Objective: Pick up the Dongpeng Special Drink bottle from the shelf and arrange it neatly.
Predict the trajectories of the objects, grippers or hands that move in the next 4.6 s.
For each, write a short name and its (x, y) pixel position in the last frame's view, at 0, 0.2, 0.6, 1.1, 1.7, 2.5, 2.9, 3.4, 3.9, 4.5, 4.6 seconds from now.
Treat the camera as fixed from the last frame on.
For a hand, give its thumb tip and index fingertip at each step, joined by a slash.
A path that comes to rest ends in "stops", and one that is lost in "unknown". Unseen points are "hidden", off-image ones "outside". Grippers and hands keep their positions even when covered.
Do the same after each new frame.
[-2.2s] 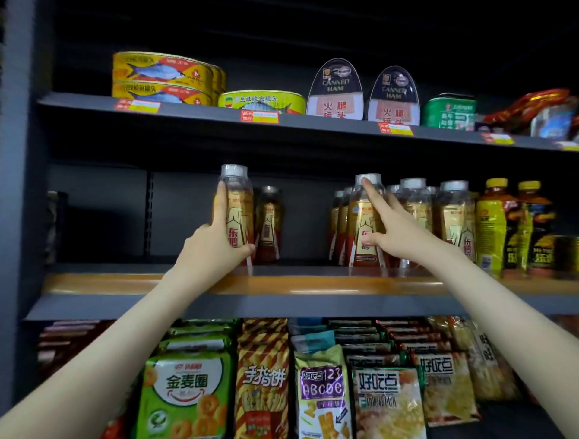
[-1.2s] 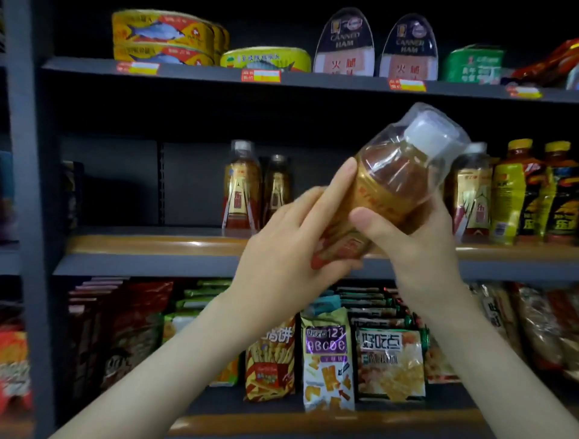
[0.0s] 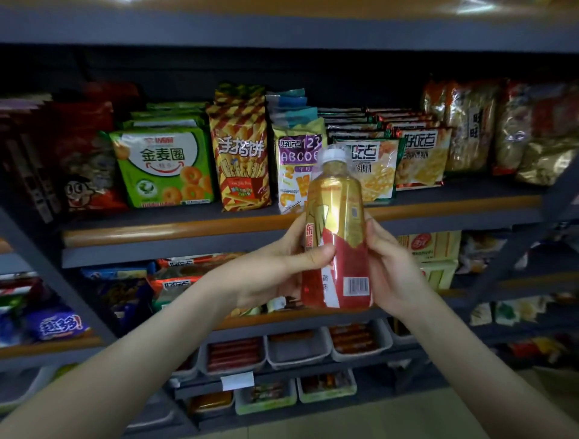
gold and red Dongpeng drink bottle: (336, 231) (324, 236) (316, 242) (303, 211) hidden outside outside outside outside hidden hidden
left hand: (348, 256)/(335, 213) (350, 256)/(315, 194) (317, 252)/(308, 207) (309, 214)/(290, 146) outside outside outside outside outside outside outside
right hand: (353, 224)/(333, 205) (342, 235)/(326, 215) (313, 261)/(316, 221) (301, 233)/(354, 143) unknown

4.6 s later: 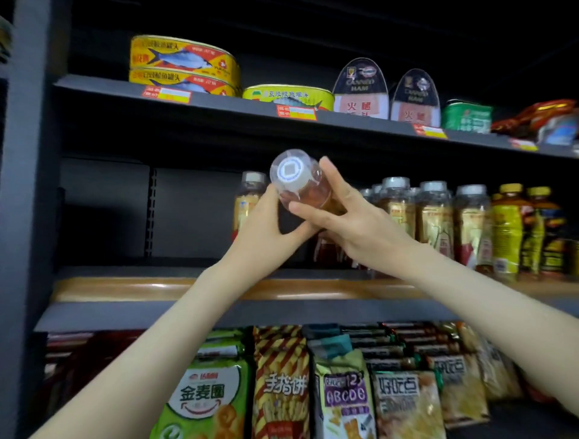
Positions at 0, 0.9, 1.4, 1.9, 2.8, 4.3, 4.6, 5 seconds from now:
gold and red Dongpeng drink bottle: (306, 188) outside outside outside outside (324, 226) (328, 226) (335, 225)
left hand: (322, 215)/(309, 183) outside outside outside outside (247, 259)/(267, 196) stops
right hand: (328, 228)/(290, 196) outside outside outside outside (313, 244)/(328, 186) (337, 251)/(312, 218) (339, 261)/(309, 228)

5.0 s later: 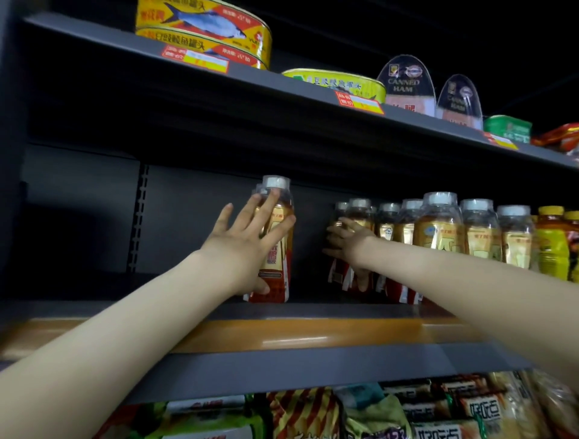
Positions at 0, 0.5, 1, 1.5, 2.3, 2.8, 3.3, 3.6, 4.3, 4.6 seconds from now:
gold and red Dongpeng drink bottle: (272, 240) (272, 240) (273, 230) (428, 171) hidden hidden hidden hidden outside outside
left hand: (269, 284)/(292, 207) (265, 280)/(284, 200) (270, 245)/(259, 174) (450, 248)/(398, 118) unknown
right hand: (361, 286)/(325, 245) (317, 249)/(309, 203) (256, 258)/(290, 178) (393, 250)/(461, 125) unknown

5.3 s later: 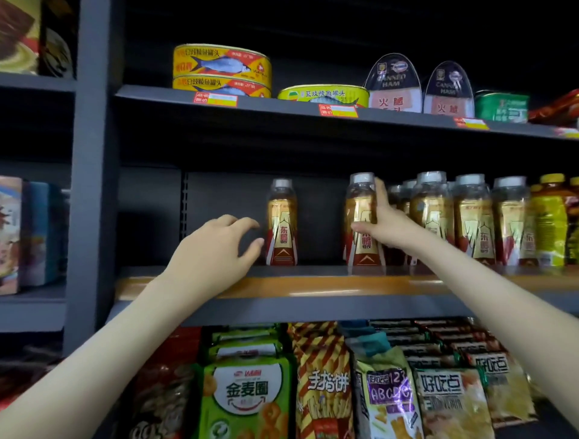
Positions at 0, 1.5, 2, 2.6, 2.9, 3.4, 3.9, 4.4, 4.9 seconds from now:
gold and red Dongpeng drink bottle: (364, 222) (384, 222) (384, 222) hidden hidden hidden hidden hidden hidden
gold and red Dongpeng drink bottle: (281, 223) (287, 180) outside outside outside outside outside outside (472, 201)
left hand: (262, 233)/(260, 215) (278, 236)/(245, 189) outside/(396, 386) outside outside outside outside outside (339, 263)/(328, 223)
right hand: (352, 228)/(378, 172) (285, 204)/(278, 121) (461, 407)/(418, 353) outside outside outside outside outside (441, 227)/(561, 147)

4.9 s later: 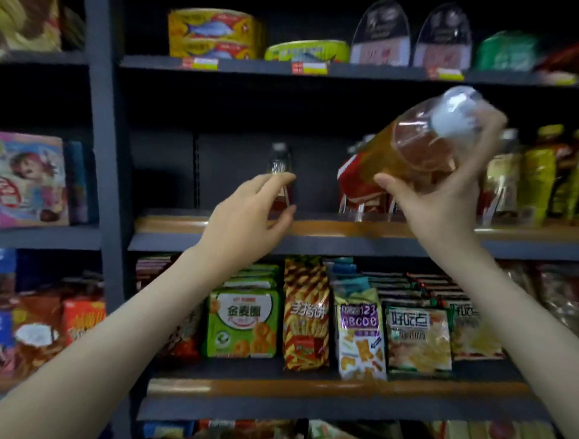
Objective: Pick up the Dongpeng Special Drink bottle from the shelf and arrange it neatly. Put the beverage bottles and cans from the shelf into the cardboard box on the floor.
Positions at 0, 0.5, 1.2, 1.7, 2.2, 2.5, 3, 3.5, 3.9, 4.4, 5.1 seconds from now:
gold and red Dongpeng drink bottle: (409, 149) (366, 163) hidden hidden hidden hidden (384, 199) hidden hidden hidden hidden
gold and red Dongpeng drink bottle: (280, 177) (280, 177) (280, 177) (280, 179) (257, 149) (269, 138) outside outside outside outside outside
left hand: (295, 203)/(292, 172) (273, 200)/(270, 179) (163, 176)/(157, 153) (166, 173)/(155, 155) (206, 165)/(187, 143) (269, 184)/(239, 113) outside outside outside outside outside
right hand: (377, 172)/(469, 96) (348, 165)/(383, 100) (291, 174)/(257, 173) (282, 169)/(265, 176) (283, 150)/(248, 130) (291, 156)/(253, 128) (334, 382)/(327, 367) outside outside outside outside

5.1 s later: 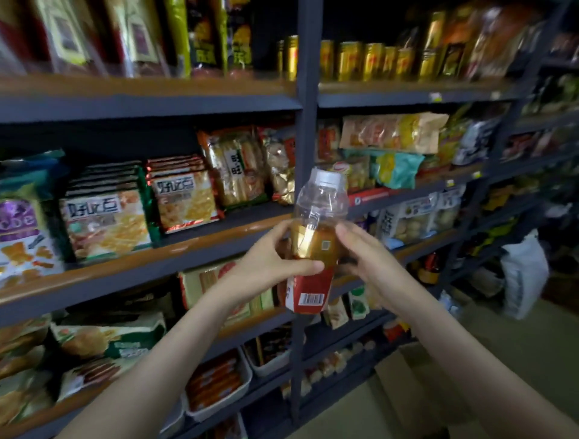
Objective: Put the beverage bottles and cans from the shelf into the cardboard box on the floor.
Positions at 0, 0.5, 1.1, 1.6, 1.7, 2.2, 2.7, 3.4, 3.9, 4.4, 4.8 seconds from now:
gold and red Dongpeng drink bottle: (316, 241) (457, 89) (496, 222) (468, 353) (458, 371) (435, 401) (507, 306) hidden hidden hidden hidden
amber Dongpeng drink bottle with clear cap cover: hidden (482, 48) (482, 48) (482, 48) (482, 48) (482, 48) (482, 48) (482, 48) (483, 51) (520, 14) (488, 26)
left hand: (330, 266)/(317, 220) (430, 142)/(424, 92) (481, 244)/(470, 227) (451, 347)/(447, 336) (442, 363)/(443, 351) (430, 374)/(434, 367) (494, 258)/(495, 248) (484, 76)/(483, 54) (458, 87)/(461, 61) (510, 47)/(512, 6) (483, 50)/(493, 9)
right hand: (335, 224)/(321, 215) (423, 123)/(431, 111) (476, 233)/(495, 228) (460, 349)/(478, 350) (451, 366)/(468, 367) (435, 405)/(443, 393) (506, 278)/(527, 258) (493, 76)/(529, 41) (468, 68)/(507, 26) (485, 56)/(543, 3) (448, 63)/(489, 15)

